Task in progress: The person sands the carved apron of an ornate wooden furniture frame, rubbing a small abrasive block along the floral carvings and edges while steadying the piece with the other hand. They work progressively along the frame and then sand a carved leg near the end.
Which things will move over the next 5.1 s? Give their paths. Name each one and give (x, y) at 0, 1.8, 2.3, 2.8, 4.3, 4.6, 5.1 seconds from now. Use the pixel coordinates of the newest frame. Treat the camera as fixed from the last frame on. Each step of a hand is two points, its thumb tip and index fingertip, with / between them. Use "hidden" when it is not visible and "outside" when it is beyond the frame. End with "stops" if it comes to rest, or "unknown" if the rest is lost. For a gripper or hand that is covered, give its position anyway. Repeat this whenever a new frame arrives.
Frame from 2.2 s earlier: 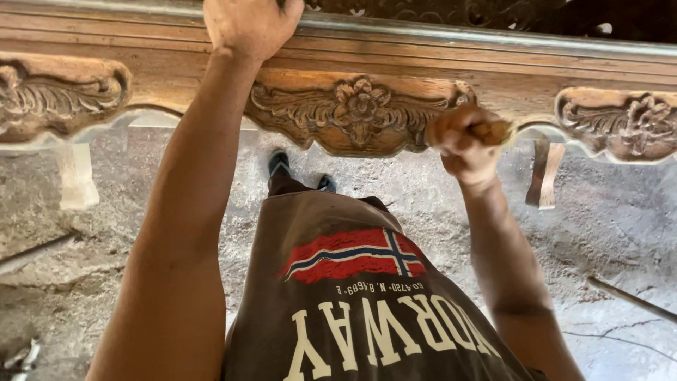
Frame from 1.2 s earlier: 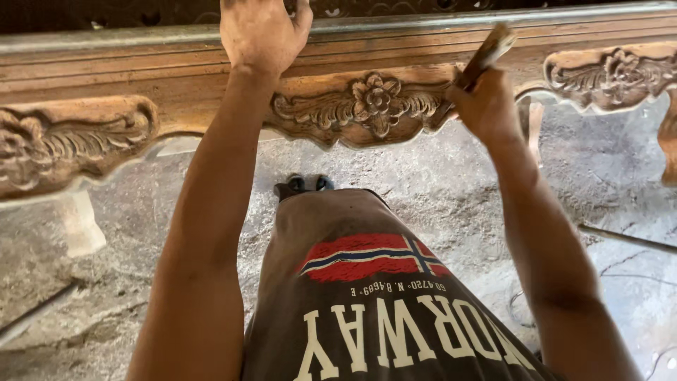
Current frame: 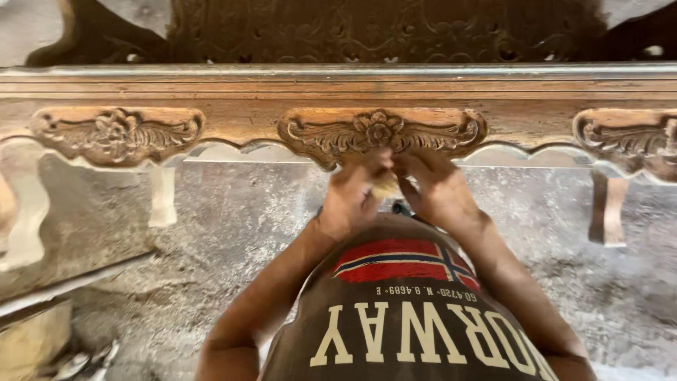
wooden-handled scraping chisel: (385, 184) (437, 95) (438, 92) (498, 113) (493, 178) (498, 174) (480, 179)
left hand: (380, 175)/(382, 159) (343, 74)/(291, 53) unknown
right hand: (413, 171)/(410, 156) (447, 96)/(431, 96) (450, 84)/(443, 85) (501, 115)/(482, 105) (491, 187)/(495, 169) (495, 179)/(495, 165) (468, 191)/(475, 179)

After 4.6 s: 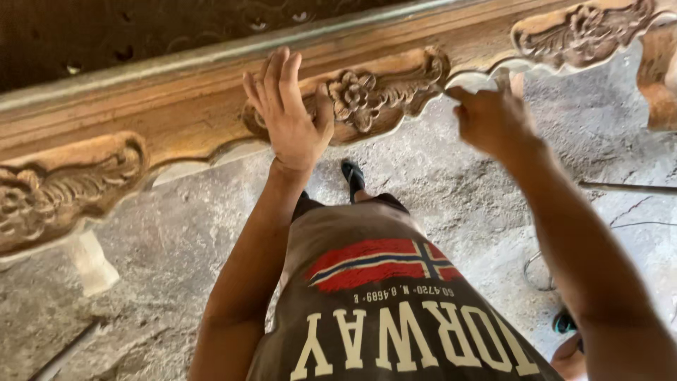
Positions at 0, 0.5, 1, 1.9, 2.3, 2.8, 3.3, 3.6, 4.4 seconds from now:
wooden-handled scraping chisel: (457, 97) (445, 107) (450, 96) (450, 60) (446, 68) (451, 53) (478, 72) (491, 74) (399, 103)
left hand: (318, 85)/(295, 54) (320, 86)/(296, 55) (318, 84)/(295, 53) (313, 82)/(293, 54) (312, 83)/(293, 55) (303, 78)/(286, 55) (310, 81)/(284, 54) (333, 119)/(325, 127) (375, 127)/(370, 111)
right hand: (458, 102)/(450, 90) (440, 121)/(438, 108) (435, 119)/(434, 102) (459, 95)/(455, 69) (455, 97)/(453, 77) (465, 63)/(455, 56) (479, 73)/(476, 66) (478, 81)/(479, 59) (386, 117)/(396, 69)

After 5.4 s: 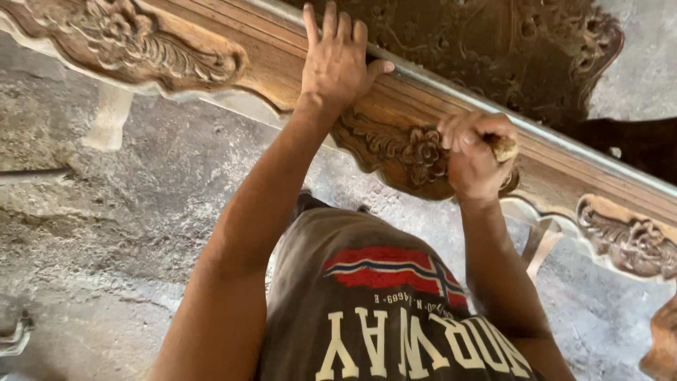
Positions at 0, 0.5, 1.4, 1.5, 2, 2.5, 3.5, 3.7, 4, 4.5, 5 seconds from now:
wooden-handled scraping chisel: (493, 144) (489, 125) (533, 169) (533, 174) (514, 154) (479, 141) (451, 134) (587, 160) (538, 187) (532, 216) (500, 172)
left hand: (392, 60)/(354, 21) (390, 57)/(351, 19) (376, 60)/(334, 27) (374, 61)/(334, 27) (382, 64)/(341, 34) (383, 62)/(345, 29) (380, 63)/(338, 32) (374, 64)/(334, 32) (370, 63)/(330, 34) (369, 63)/(331, 31) (376, 63)/(337, 33)
right hand: (465, 130)/(468, 129) (492, 97)/(497, 121) (502, 163)/(510, 158) (496, 161)/(502, 158) (493, 142)/(487, 155) (476, 139)/(485, 141) (496, 137)/(507, 131) (561, 158)/(551, 167) (537, 178)/(534, 183) (549, 190)/(536, 194) (502, 179)/(496, 172)

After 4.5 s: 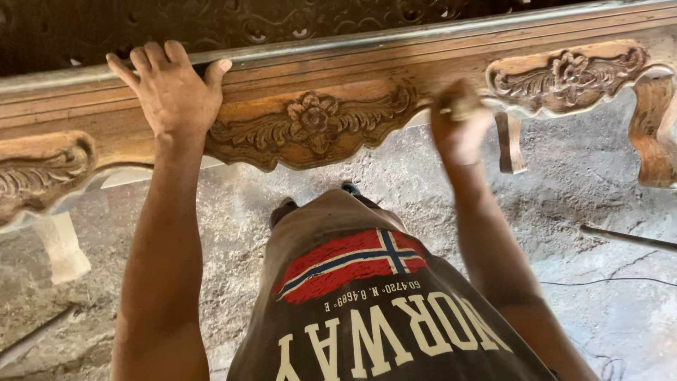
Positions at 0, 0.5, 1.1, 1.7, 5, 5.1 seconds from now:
wooden-handled scraping chisel: (455, 109) (408, 85) (451, 68) (382, 107) (401, 101) (393, 89)
left hand: (223, 62)/(170, 54) (227, 57)/(174, 53) (232, 53)/(174, 43) (231, 49)/(175, 24) unknown
right hand: (456, 75)/(446, 87) (412, 91)/(406, 87) (409, 70)/(413, 74) (373, 102)/(375, 104) (391, 102)/(394, 111) (388, 103)/(392, 109)

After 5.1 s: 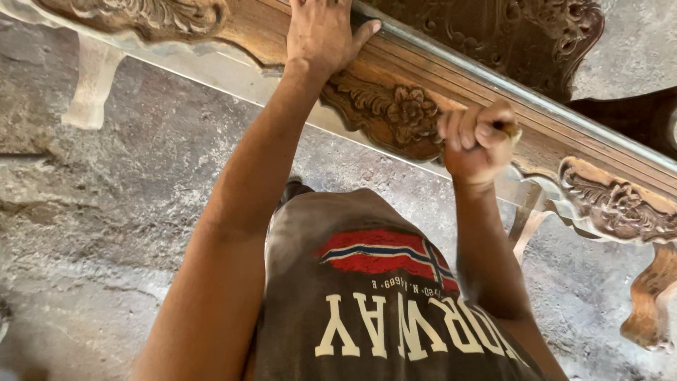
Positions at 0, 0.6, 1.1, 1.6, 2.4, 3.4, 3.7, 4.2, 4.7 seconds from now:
wooden-handled scraping chisel: (492, 129) (485, 126) (451, 166) (455, 218) (475, 131) (532, 162) (563, 212) (597, 260) (591, 188)
right hand: (482, 138)/(479, 145) (454, 115)/(457, 121) (429, 150)/(440, 159) (441, 208)/(465, 203) (604, 192)/(616, 193) (599, 196)/(607, 198) (613, 229)/(615, 223) (568, 250)/(579, 235) (571, 182)/(576, 182)

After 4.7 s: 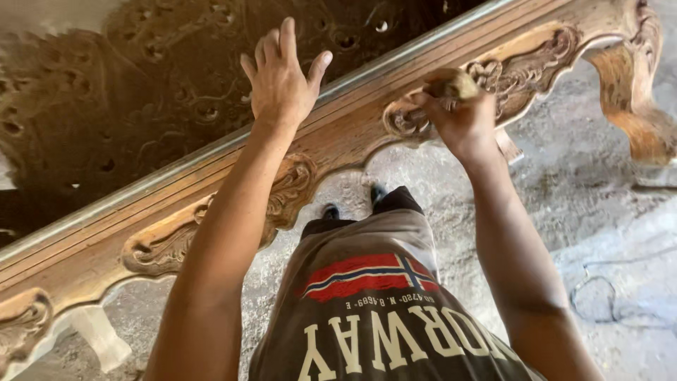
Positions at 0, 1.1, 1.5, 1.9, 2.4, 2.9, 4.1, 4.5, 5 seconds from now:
wooden-handled scraping chisel: (450, 87) (461, 82) (470, 73) (472, 82) (472, 75) (448, 82) (493, 14) outside outside
left hand: (323, 57)/(281, 22) (325, 58)/(297, 40) (323, 58)/(293, 33) (326, 60)/(296, 38) (323, 59)/(295, 42) (323, 59)/(296, 43) (322, 58)/(298, 51) (321, 61)/(298, 60) (321, 61)/(298, 59)
right hand: (428, 98)/(434, 93) (430, 84)/(432, 81) (426, 87)/(429, 87) (441, 82)/(444, 88) (437, 83)/(439, 87) (425, 83)/(435, 82) (455, 36)/(458, 55) (478, 18)/(480, 36) (513, 11)/(507, 31)

